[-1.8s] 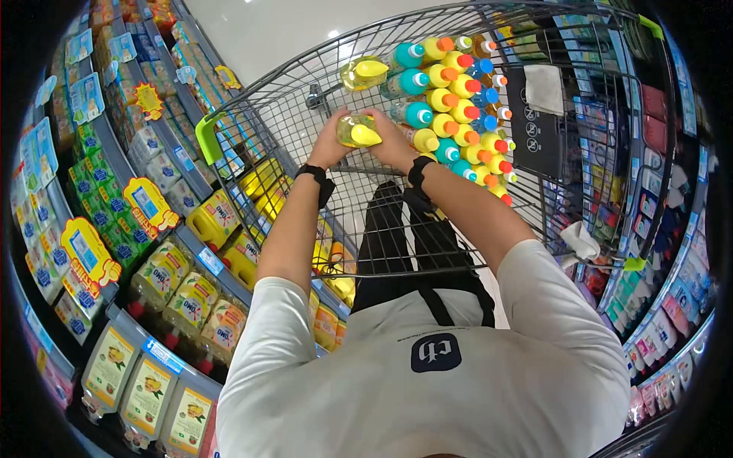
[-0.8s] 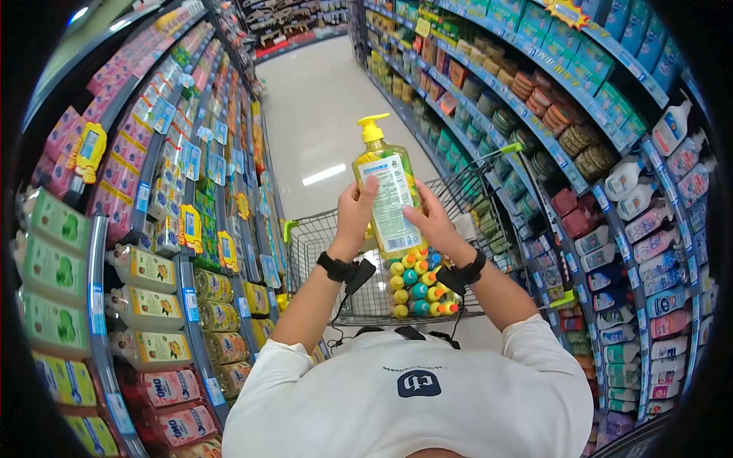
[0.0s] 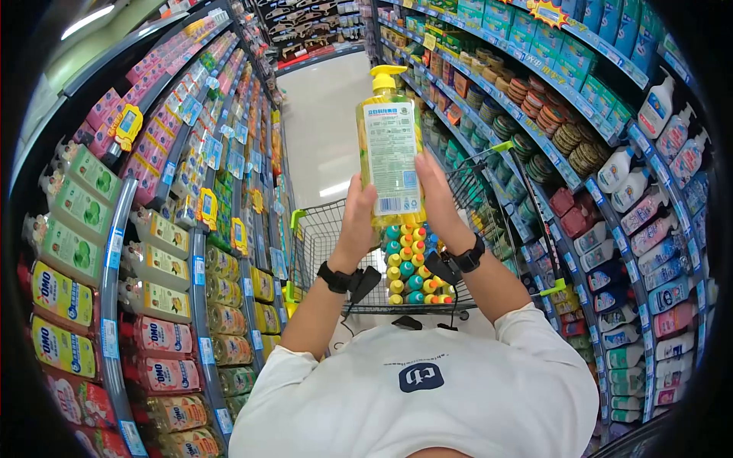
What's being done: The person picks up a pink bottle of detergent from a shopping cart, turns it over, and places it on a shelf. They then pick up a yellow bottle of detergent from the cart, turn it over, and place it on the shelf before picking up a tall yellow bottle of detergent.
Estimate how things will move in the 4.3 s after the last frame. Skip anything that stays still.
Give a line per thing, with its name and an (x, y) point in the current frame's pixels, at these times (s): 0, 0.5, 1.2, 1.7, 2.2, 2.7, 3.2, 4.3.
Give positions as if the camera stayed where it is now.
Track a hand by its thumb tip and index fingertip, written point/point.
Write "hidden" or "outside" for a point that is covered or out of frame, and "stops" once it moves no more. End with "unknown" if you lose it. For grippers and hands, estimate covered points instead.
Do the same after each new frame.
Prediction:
yellow pump bottle of detergent: (391, 158) (360, 158) (371, 168) (353, 175) (351, 175) (376, 166) (363, 182) (356, 185)
left hand: (368, 182)/(385, 166) (342, 185)/(351, 166) (343, 179)/(356, 168) (321, 185)/(332, 164) (323, 188)/(323, 166) (330, 184)/(340, 166) (337, 191)/(338, 160) (345, 213)/(330, 166)
right hand: (418, 155)/(402, 139) (391, 158)/(384, 139) (395, 173)/(374, 164) (387, 173)/(378, 156) (385, 174)/(378, 152) (405, 165)/(381, 159) (397, 174)/(370, 173) (362, 206)/(381, 156)

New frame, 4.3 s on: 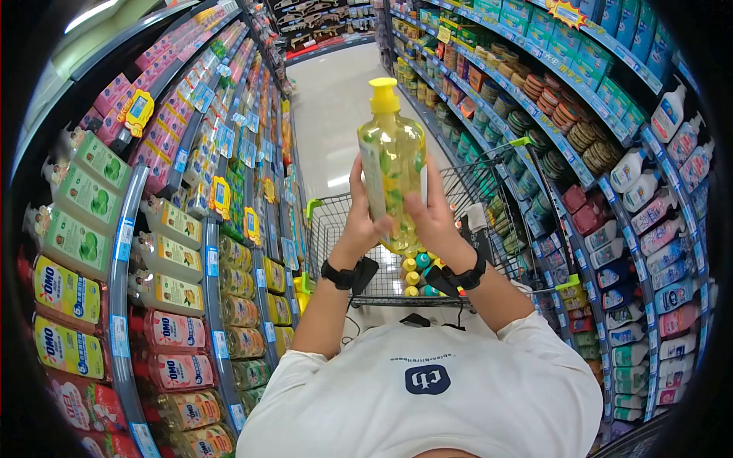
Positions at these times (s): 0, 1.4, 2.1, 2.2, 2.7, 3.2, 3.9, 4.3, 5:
yellow pump bottle of detergent: (395, 174) (379, 216) (372, 263) (357, 274) (271, 424) outside hidden hidden hidden
left hand: (385, 202)/(365, 154) (350, 197)/(379, 204) (343, 262)/(332, 248) (355, 284)/(302, 271) outside/(244, 456) unknown
right hand: (404, 195)/(420, 146) (399, 190)/(389, 186) (395, 236)/(372, 237) (380, 253)/(360, 247) (312, 450)/(261, 410) unknown

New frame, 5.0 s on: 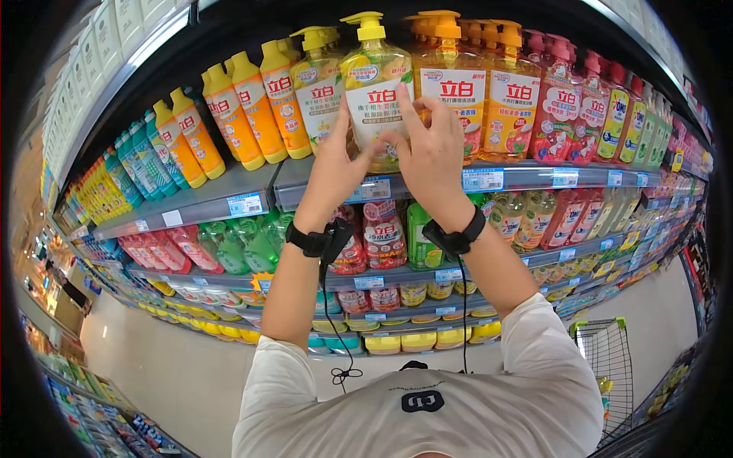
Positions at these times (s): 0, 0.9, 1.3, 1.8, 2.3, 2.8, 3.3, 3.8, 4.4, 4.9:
yellow pump bottle of detergent: (378, 101) (398, 120) stops
yellow pump bottle of detergent: (594, 387) (594, 387) (594, 387) (594, 387) (594, 387) (594, 387) (594, 387) (594, 387) (523, 410) (512, 411)
wire shopping cart with green corners: (600, 378) (583, 399) (584, 398) (562, 409) (520, 420) (508, 426) (517, 434) (512, 442) stops
left hand: (377, 138)/(346, 92) (389, 381)/(392, 378) (362, 408)/(359, 412) (327, 400)/(328, 404) (316, 388)/(316, 393) (326, 389)/(324, 388) (400, 367)/(398, 368) (545, 395)/(548, 392) (541, 408)/(559, 402) (535, 408)/(551, 402)
right hand: (389, 133)/(403, 87) (549, 437)/(561, 435) (556, 439)/(553, 446) (528, 446)/(526, 451) (469, 454)/outside outside outside (524, 438)/(526, 441) (540, 415)/(543, 422) (531, 408)/(541, 414)

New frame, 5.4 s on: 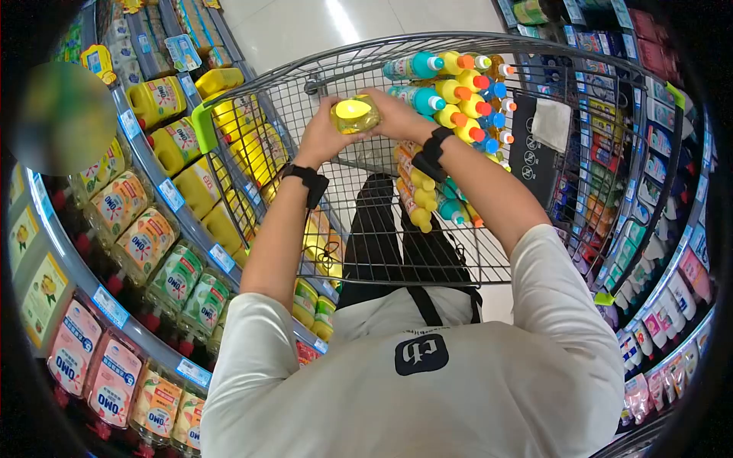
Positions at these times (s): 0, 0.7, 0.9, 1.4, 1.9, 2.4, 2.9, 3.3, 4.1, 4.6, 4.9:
yellow pump bottle of detergent: (355, 114) (431, 224) (483, 363) hidden outside hidden outside outside outside outside outside
left hand: (364, 135)/(343, 101) (424, 351)/(368, 213) outside/(439, 405) unknown
right hand: (365, 133)/(358, 98) (458, 332)/(491, 219) outside/(552, 440) unknown

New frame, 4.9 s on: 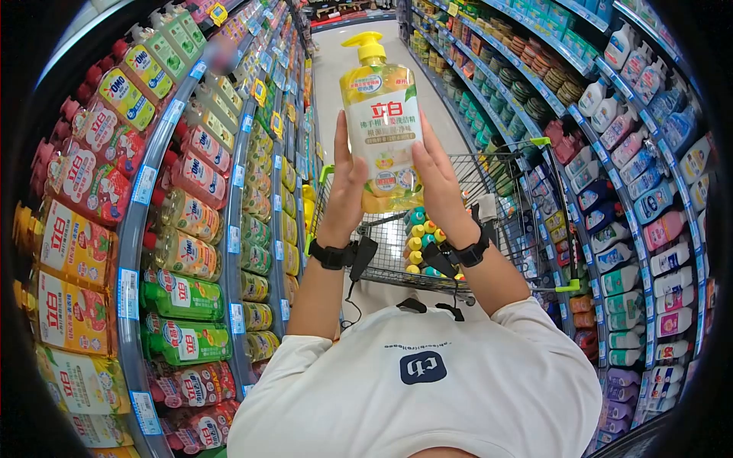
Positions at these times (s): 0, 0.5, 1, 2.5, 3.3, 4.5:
yellow pump bottle of detergent: (384, 135) (400, 150) (383, 152) (352, 177) (287, 189) hidden
left hand: (361, 157)/(343, 114) (399, 204)/(366, 152) (384, 199)/(342, 148) (316, 160)/(352, 183) (302, 230)/(235, 209) unknown
right hand: (414, 145)/(414, 112) (389, 194)/(413, 126) (382, 178)/(404, 128) (366, 139)/(348, 152) (310, 222)/(292, 150) unknown

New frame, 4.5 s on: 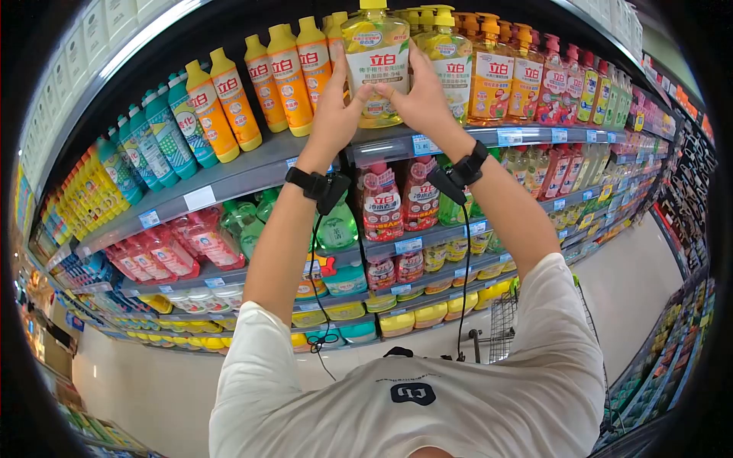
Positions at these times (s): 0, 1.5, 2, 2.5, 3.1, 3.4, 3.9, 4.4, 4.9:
yellow pump bottle of detergent: (377, 66) (395, 85) (395, 85) (395, 85) (395, 85) (395, 85) hidden hidden hidden
wire shopping cart with green corners: (510, 326) (510, 326) (510, 326) (528, 346) (571, 365) (574, 373) (561, 364) (537, 375) (522, 390)
left hand: (372, 86)/(340, 47) (386, 133)/(376, 109) (339, 393)/(335, 383) (323, 380)/(322, 378) (376, 347)/(371, 347) (462, 339)/(464, 335) (502, 347)/(509, 338) (482, 351)/(485, 348) (473, 352)/(474, 351)
right hand: (374, 87)/(406, 39) (415, 124)/(412, 92) (494, 324)/(499, 314) (509, 390)/(529, 376) (507, 404)/(510, 405) (506, 405)/(508, 404) (498, 412)/(502, 410) (476, 424)/(480, 420) (459, 424)/(469, 420)

